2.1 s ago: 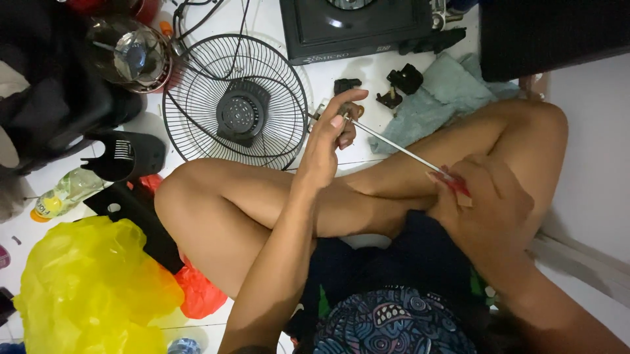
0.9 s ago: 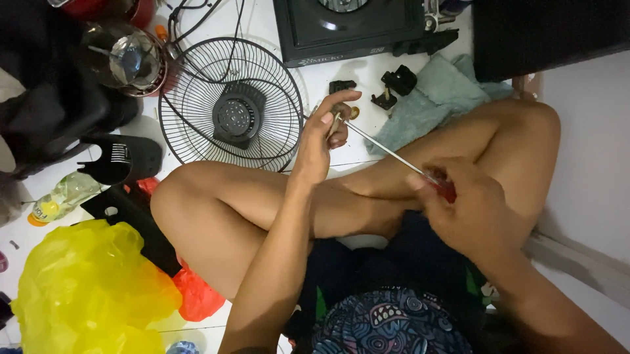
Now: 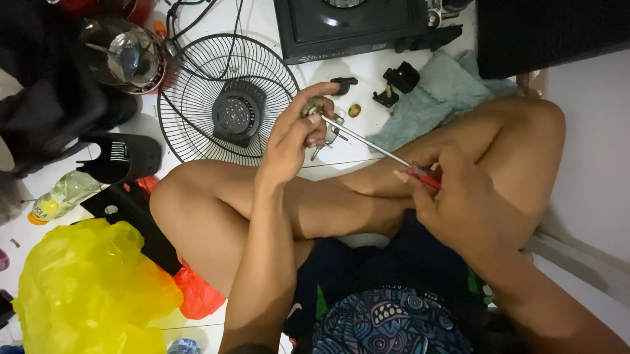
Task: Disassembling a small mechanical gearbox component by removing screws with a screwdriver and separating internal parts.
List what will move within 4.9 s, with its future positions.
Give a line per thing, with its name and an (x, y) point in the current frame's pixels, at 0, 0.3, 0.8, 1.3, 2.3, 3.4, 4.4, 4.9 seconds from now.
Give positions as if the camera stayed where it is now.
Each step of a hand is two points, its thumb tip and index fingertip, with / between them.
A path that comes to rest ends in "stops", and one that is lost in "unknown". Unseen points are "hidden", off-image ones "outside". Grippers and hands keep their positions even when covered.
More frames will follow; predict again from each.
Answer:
red-handled screwdriver: (389, 154) (388, 154) (381, 150) (392, 160) (391, 160) (391, 163) (393, 159) (446, 129)
round plastic gear with shaft: (313, 108) (314, 109) (307, 105) (326, 112) (322, 110) (330, 114) (326, 114) (325, 116)
left hand: (316, 117)/(333, 86) (321, 121)/(337, 87) (307, 111)/(326, 80) (311, 120)/(348, 86) (326, 126)/(344, 84) (322, 124)/(350, 86) (337, 124)/(348, 88) (344, 123)/(348, 92)
right hand: (399, 177)/(421, 162) (409, 172)/(418, 160) (399, 167)/(408, 155) (406, 180)/(418, 173) (408, 182)/(424, 168) (402, 184)/(421, 173) (411, 178)/(420, 170) (471, 138)/(471, 123)

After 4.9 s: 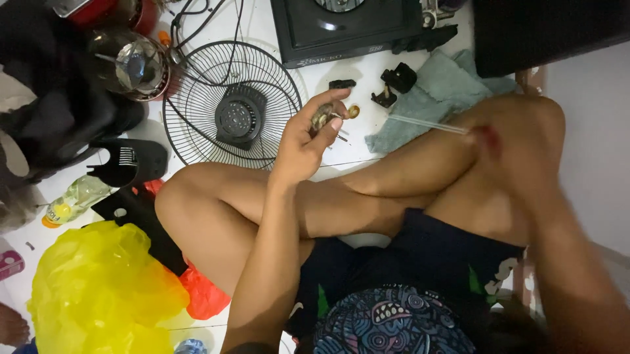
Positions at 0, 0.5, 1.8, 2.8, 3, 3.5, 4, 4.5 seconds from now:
red-handled screwdriver: (445, 128) (462, 97) (459, 91) stops
round plastic gear with shaft: (323, 117) (325, 121) (328, 116) (343, 120) (346, 121) (342, 118) (347, 119) (363, 117)
curved cream plastic link arm: hidden hidden (329, 135) (355, 142) (365, 136) (356, 135) (366, 138) (372, 135)
left hand: (341, 124)/(345, 93) (342, 133)/(347, 98) (309, 115)/(337, 88) (334, 130)/(350, 99) (349, 134)/(352, 97) (334, 127)/(350, 92) (348, 130)/(353, 91) (354, 136)/(353, 97)
right hand: (470, 136)/(470, 121) (478, 99)/(475, 93) (356, 151)/(360, 146) (369, 147)/(367, 142) (378, 132)/(375, 127) (402, 128)/(399, 121) (386, 115)/(374, 134) (364, 144)/(364, 146)

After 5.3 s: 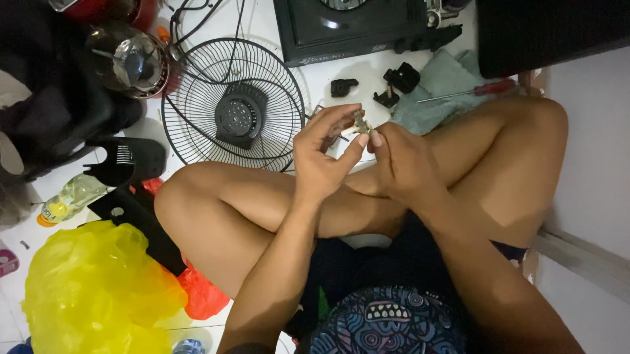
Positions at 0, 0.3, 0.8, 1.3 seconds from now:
round plastic gear with shaft: (358, 124) (353, 121) (354, 137) (365, 126)
curved cream plastic link arm: (371, 133) (381, 121) (390, 125) (384, 136)
left hand: (366, 135)/(359, 105) (363, 131)/(352, 104) (348, 149)/(357, 112) (370, 147)/(368, 108)
right hand: (377, 131)/(373, 148) (384, 127)/(382, 148) (400, 127)/(385, 156) (393, 136)/(380, 158)

